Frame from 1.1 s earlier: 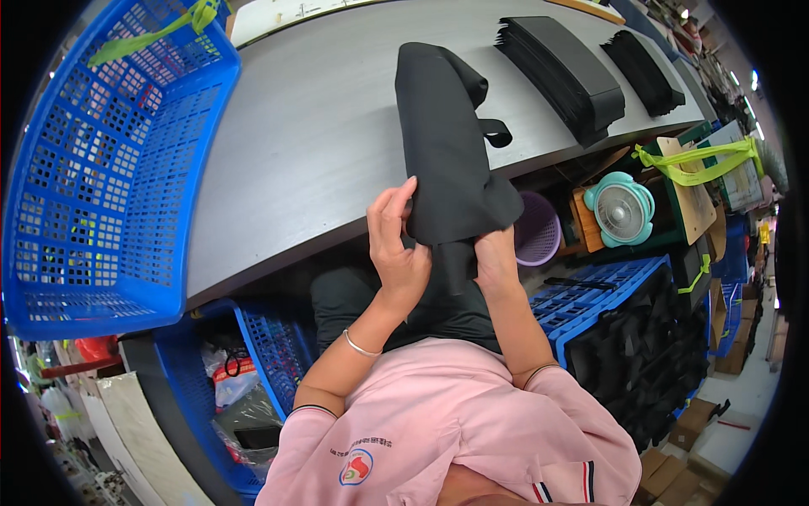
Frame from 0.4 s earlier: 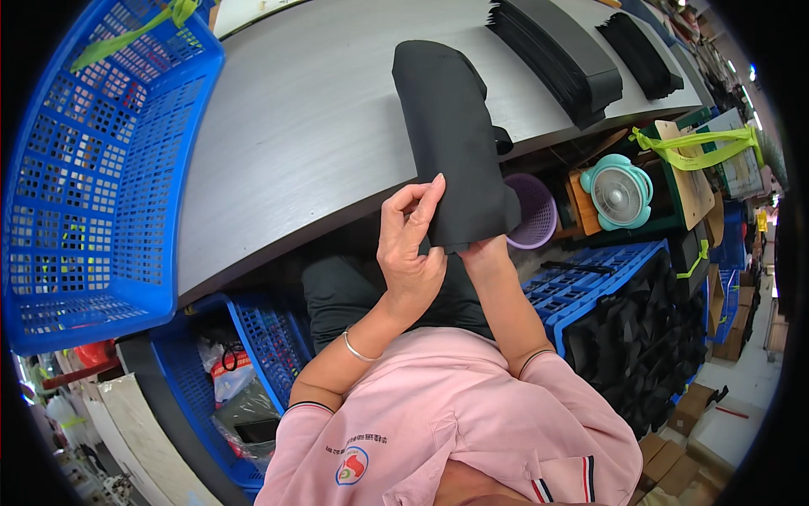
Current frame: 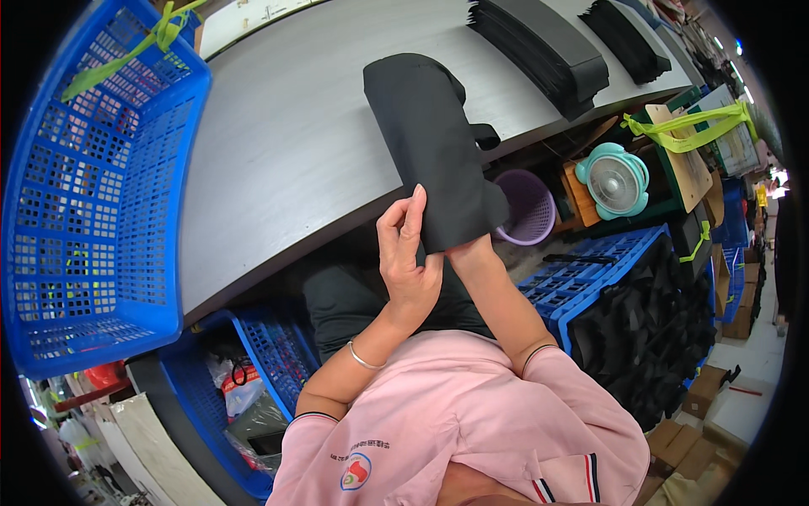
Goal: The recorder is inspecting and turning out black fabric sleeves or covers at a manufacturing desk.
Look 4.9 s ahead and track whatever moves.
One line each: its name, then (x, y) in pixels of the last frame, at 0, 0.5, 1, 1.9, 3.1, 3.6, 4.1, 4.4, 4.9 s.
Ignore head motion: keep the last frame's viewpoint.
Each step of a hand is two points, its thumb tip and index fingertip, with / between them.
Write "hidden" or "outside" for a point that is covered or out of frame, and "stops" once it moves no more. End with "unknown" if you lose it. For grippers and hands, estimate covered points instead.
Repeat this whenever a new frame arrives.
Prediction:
black fabric cover with strap: (432, 154) (427, 143) (420, 124) (372, 164) (365, 222) (411, 246) (402, 244) (395, 238) (394, 239)
left hand: (424, 243)/(420, 188) (374, 233)/(365, 194) (401, 222)/(411, 209) (404, 224)/(416, 187) (350, 235)/(340, 221) (367, 257)/(374, 235) (352, 241)/(360, 231) (390, 249)/(386, 235) (380, 258)/(379, 242)
right hand: (455, 179)/(438, 163) (438, 191)/(436, 166) (393, 218)/(392, 197) (383, 244)/(372, 223) (379, 302)/(379, 290) (437, 238)/(427, 223) (431, 246)/(426, 242) (419, 240)/(419, 233) (416, 242)/(427, 245)

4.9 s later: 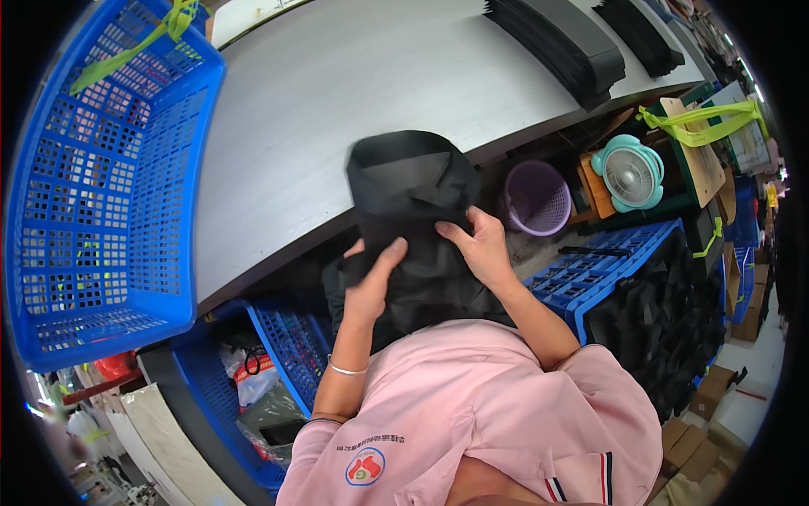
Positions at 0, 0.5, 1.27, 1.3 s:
black fabric cover with strap: (415, 225) (413, 247) (659, 319) (654, 325)
left hand: (401, 244)/(399, 229) (384, 245)/(380, 228) (408, 234)/(408, 213) (402, 233)/(403, 213)
right hand: (436, 229)/(448, 232) (443, 258)/(449, 260) (652, 338)/(646, 343) (661, 351)/(654, 356)

